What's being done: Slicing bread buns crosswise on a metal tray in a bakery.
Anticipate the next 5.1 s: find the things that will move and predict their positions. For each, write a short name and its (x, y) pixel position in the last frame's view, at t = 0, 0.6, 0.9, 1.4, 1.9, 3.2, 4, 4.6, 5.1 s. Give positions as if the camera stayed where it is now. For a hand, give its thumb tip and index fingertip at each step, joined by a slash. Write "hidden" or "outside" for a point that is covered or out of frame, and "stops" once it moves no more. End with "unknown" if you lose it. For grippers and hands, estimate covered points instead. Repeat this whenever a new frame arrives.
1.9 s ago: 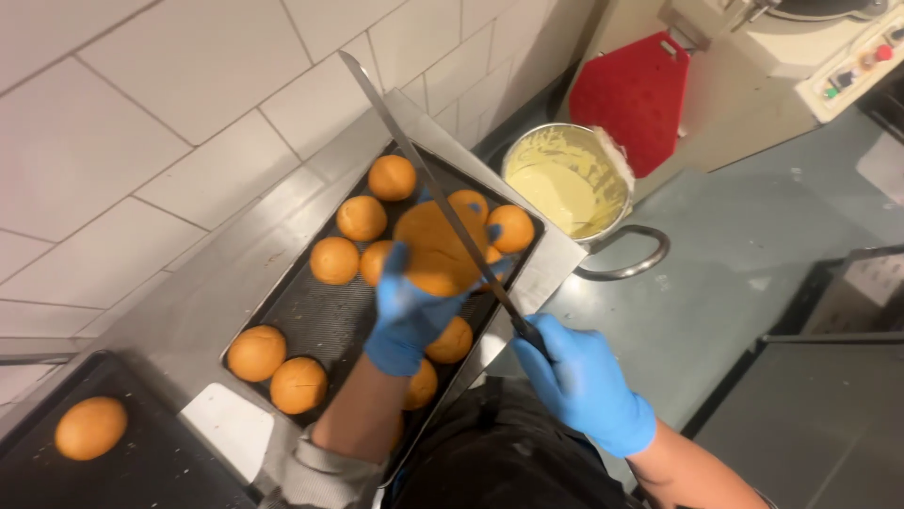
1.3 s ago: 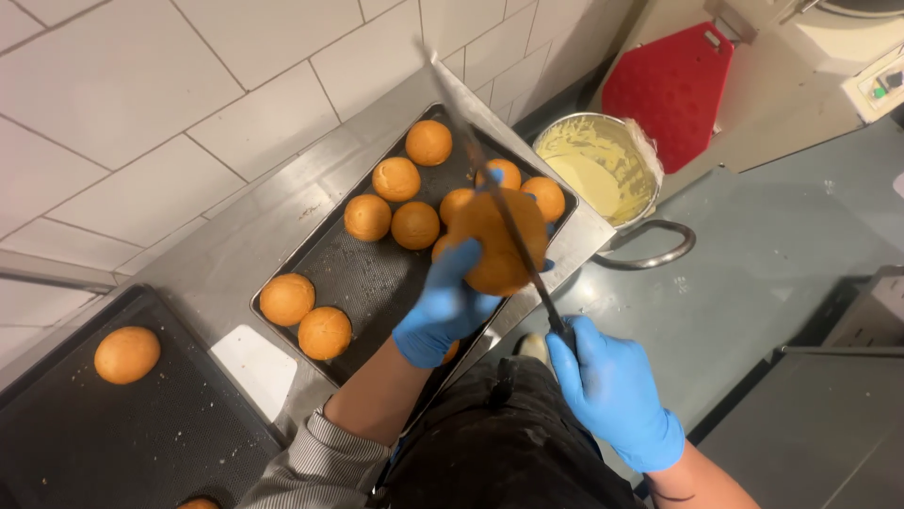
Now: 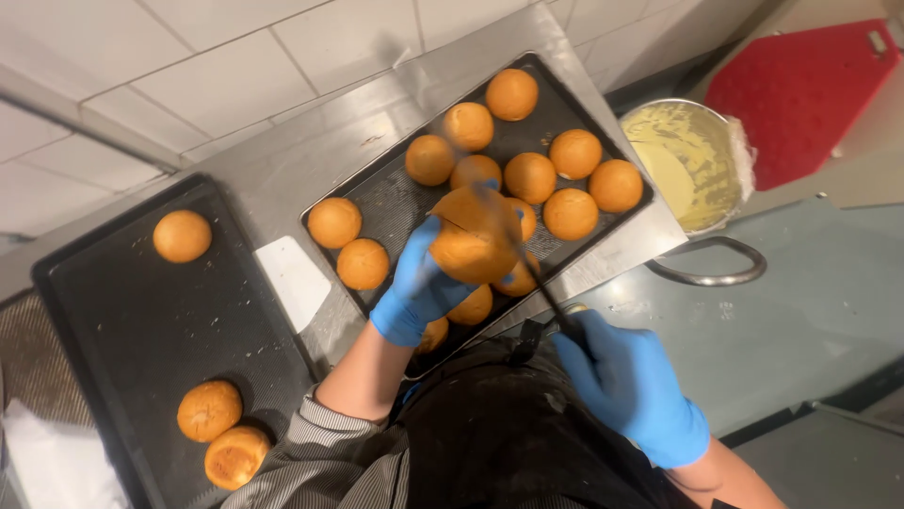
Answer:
long serrated bread knife: (511, 238) (484, 195) (488, 215) (495, 190) (503, 249) (484, 216) (585, 178) (618, 186) (582, 145)
round golden bun: (475, 235) (490, 244) (485, 230) (518, 236) (490, 231) (488, 233) (394, 179) (383, 177) (383, 177)
round golden bun: (470, 303) (470, 303) (470, 303) (470, 303) (470, 303) (470, 303) (470, 303) (487, 288) (547, 241)
left hand: (445, 211)/(498, 197) (462, 227)/(499, 190) (442, 203)/(490, 170) (474, 212)/(521, 185) (432, 202)/(504, 193) (437, 218)/(483, 189) (413, 207)/(385, 158) (499, 300)/(482, 261) (526, 283)/(511, 228)
right hand: (550, 340)/(567, 337) (544, 338)/(555, 331) (552, 349)/(563, 333) (550, 337)/(564, 317) (557, 339)/(571, 324) (525, 345)/(533, 330) (592, 303)/(594, 317) (603, 300)/(611, 298) (553, 230)/(565, 222)

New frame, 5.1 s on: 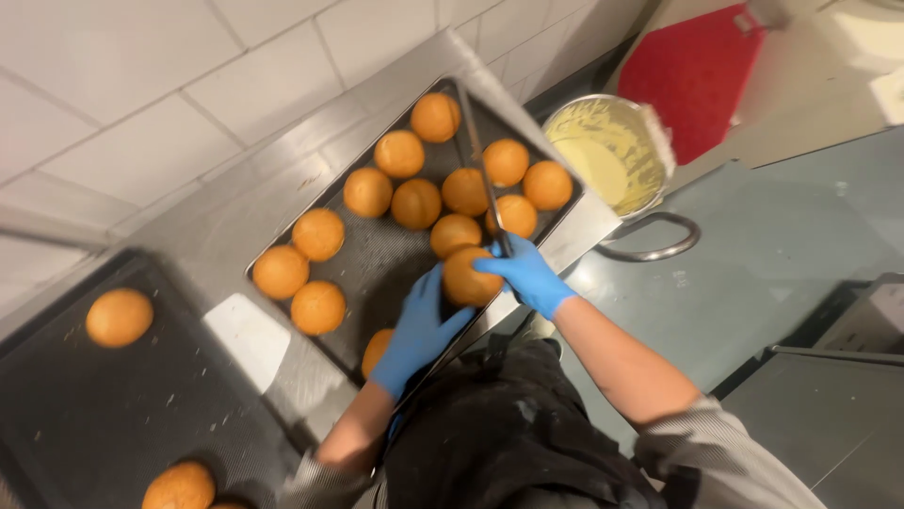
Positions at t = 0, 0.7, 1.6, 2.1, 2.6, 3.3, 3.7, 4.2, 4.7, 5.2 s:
long serrated bread knife: (483, 177) (477, 130) (378, 230) (376, 229) (364, 253) (362, 255) (358, 251) (352, 288) (356, 299) (358, 251)
round golden bun: (470, 276) (454, 210) (436, 215) stops
round golden bun: (379, 353) hidden (299, 280) (339, 311) (325, 289) (319, 301) (312, 323) (275, 311) (302, 332) (296, 310)
right hand: (478, 261)/(488, 250) (485, 205)/(499, 206) (461, 359)/(465, 342) (452, 364)/(462, 355) (455, 367)/(467, 359) (461, 383)/(465, 365) (463, 374)/(476, 365) (454, 382)/(467, 368) (466, 376)/(471, 362) (451, 382)/(452, 366)

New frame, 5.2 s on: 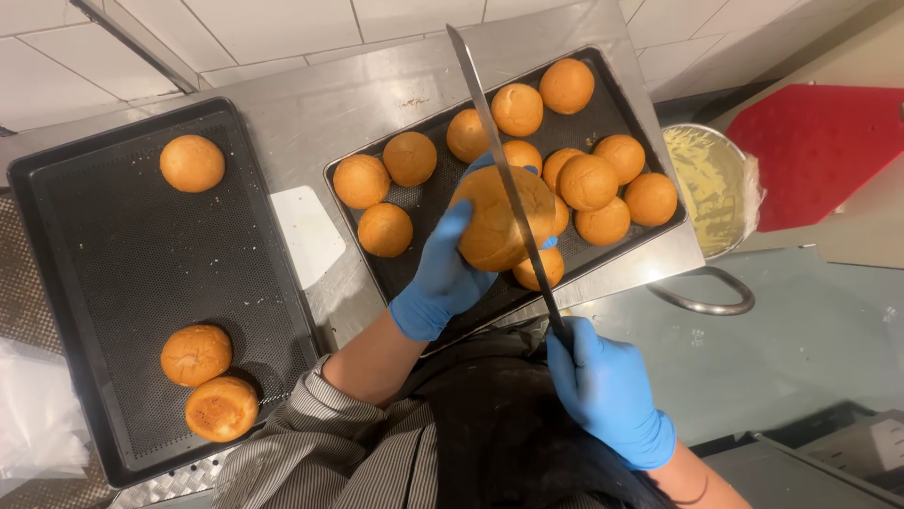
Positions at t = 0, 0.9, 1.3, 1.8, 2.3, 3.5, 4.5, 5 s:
long serrated bread knife: (508, 184) (481, 191) (481, 213) (585, 192) (687, 176) (501, 172) (466, 251) (488, 202)
round golden bun: (503, 216) (499, 229) (495, 241) (426, 280) (405, 276) stops
round golden bun: (538, 266) (538, 266) (538, 266) (538, 266) (538, 269) (495, 243) (476, 261) (493, 246)
left hand: (466, 204)/(508, 175) (461, 213)/(496, 177) (468, 237)/(475, 217) (439, 306)/(434, 268) (545, 283)/(520, 241) (466, 234)/(511, 177) (421, 216)/(506, 196) (458, 229)/(503, 189)
right hand: (551, 345)/(559, 331) (532, 336)/(549, 329) (534, 340)/(544, 340) (611, 322)/(619, 338) (663, 319)/(661, 330) (548, 332)/(557, 320) (554, 360)/(569, 352) (547, 349)/(562, 343)

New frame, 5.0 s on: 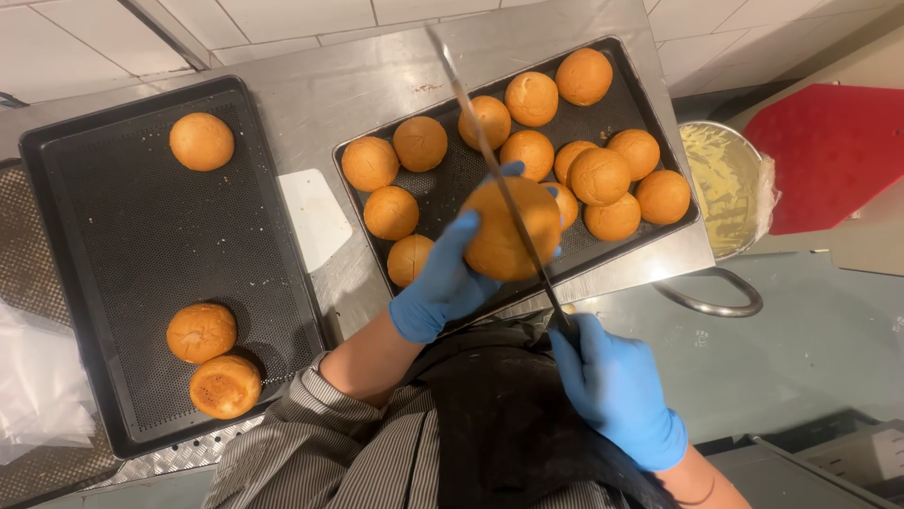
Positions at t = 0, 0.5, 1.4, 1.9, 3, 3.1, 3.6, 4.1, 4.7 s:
long serrated bread knife: (501, 184) (493, 171) (509, 178) (506, 201) (493, 194) (523, 216) (662, 186) (730, 190) (512, 169)
round golden bun: (510, 228) (530, 241) (423, 210) (460, 205) (515, 211) (491, 193) (463, 171) (447, 244) (447, 244)
round golden bun: (561, 206) (561, 206) (561, 206) (561, 206) (561, 206) (561, 206) (561, 206) (582, 204) (634, 288)
left hand: (471, 210)/(519, 171) (487, 220)/(538, 188) (446, 192)/(478, 145) (454, 206)/(493, 161) (471, 211)/(483, 191) (464, 194)/(471, 181) (477, 208)/(484, 173) (569, 214)/(546, 202) (481, 286)/(490, 197)
right hand: (555, 336)/(570, 330) (551, 323)/(572, 328) (556, 336)/(562, 329) (556, 340)/(566, 333) (547, 319)/(556, 325) (563, 314)/(577, 311) (660, 311)/(666, 328) (704, 312)/(706, 326) (644, 277)/(628, 268)

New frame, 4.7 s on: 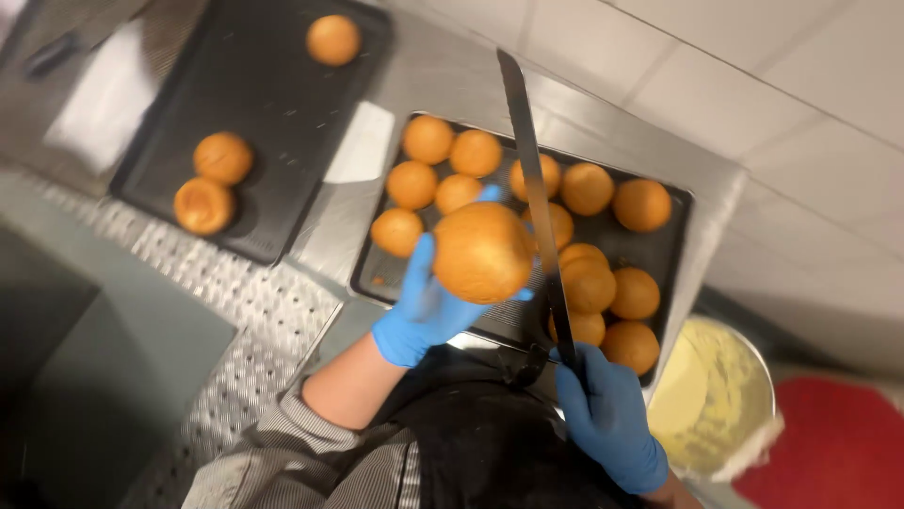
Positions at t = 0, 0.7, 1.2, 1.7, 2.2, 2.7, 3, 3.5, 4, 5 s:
long serrated bread knife: (537, 205) (501, 211) (494, 233) (478, 213) (499, 213) (495, 209) (490, 207) (477, 216) (503, 204) (491, 201)
round golden bun: (482, 252) (486, 277) (490, 271) (496, 276) (477, 264) (499, 273) (502, 281) (503, 277) (474, 259) (508, 262)
left hand: (427, 239)/(493, 194) (451, 252)/(494, 208) (451, 248)/(495, 214) (448, 259)/(494, 216) (432, 242)/(487, 215) (451, 252)/(499, 216) (456, 259)/(499, 227) (457, 265)/(504, 236) (424, 240)/(482, 217) (460, 245)/(497, 215)
right hand: (563, 368)/(558, 353) (560, 364)/(559, 351) (542, 372)/(554, 359) (533, 359)/(548, 362) (555, 369)/(563, 363) (543, 360)/(553, 354) (535, 360)/(548, 360) (534, 354)/(548, 356) (559, 361)/(566, 357) (534, 348)/(546, 348)

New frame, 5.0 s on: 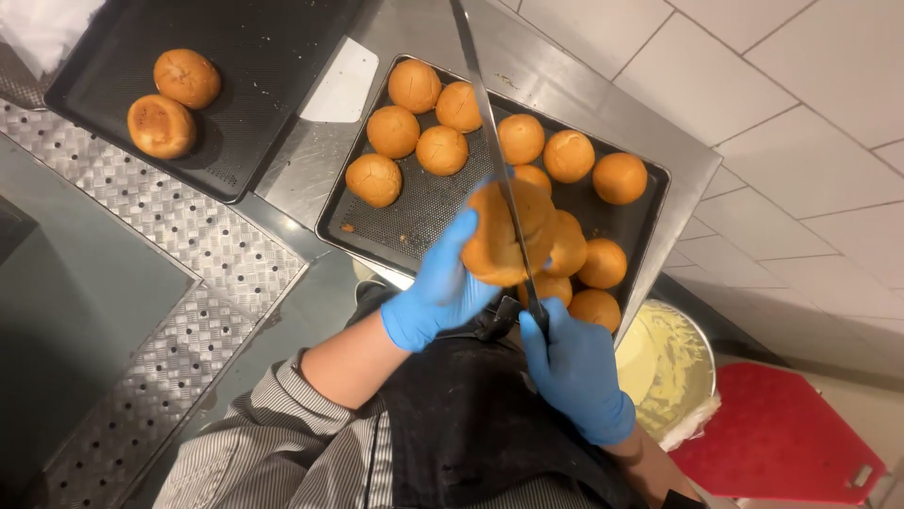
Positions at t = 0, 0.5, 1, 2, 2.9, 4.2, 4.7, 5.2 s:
long serrated bread knife: (500, 163) (497, 202) (480, 207) (712, 271) (615, 232) (530, 192) (550, 186) (550, 202)
round golden bun: (508, 230) (501, 212) (480, 227) (435, 194) stops
round golden bun: (520, 139) (520, 139) (520, 139) (550, 133) (438, 176) (536, 193) (567, 233) (538, 220)
left hand: (466, 204)/(507, 177) (465, 190)/(511, 165) (471, 207)/(471, 190) (547, 128)/(534, 133) (376, 148)/(448, 138) (503, 179)/(556, 172) (526, 225)/(577, 200) (492, 177)/(562, 181)
right hand: (523, 322)/(536, 323) (524, 333)/(537, 328) (508, 302)/(516, 314) (619, 359)/(612, 366) (656, 275)/(669, 280) (546, 346)/(561, 329) (555, 346)/(560, 340) (570, 356)/(580, 348)

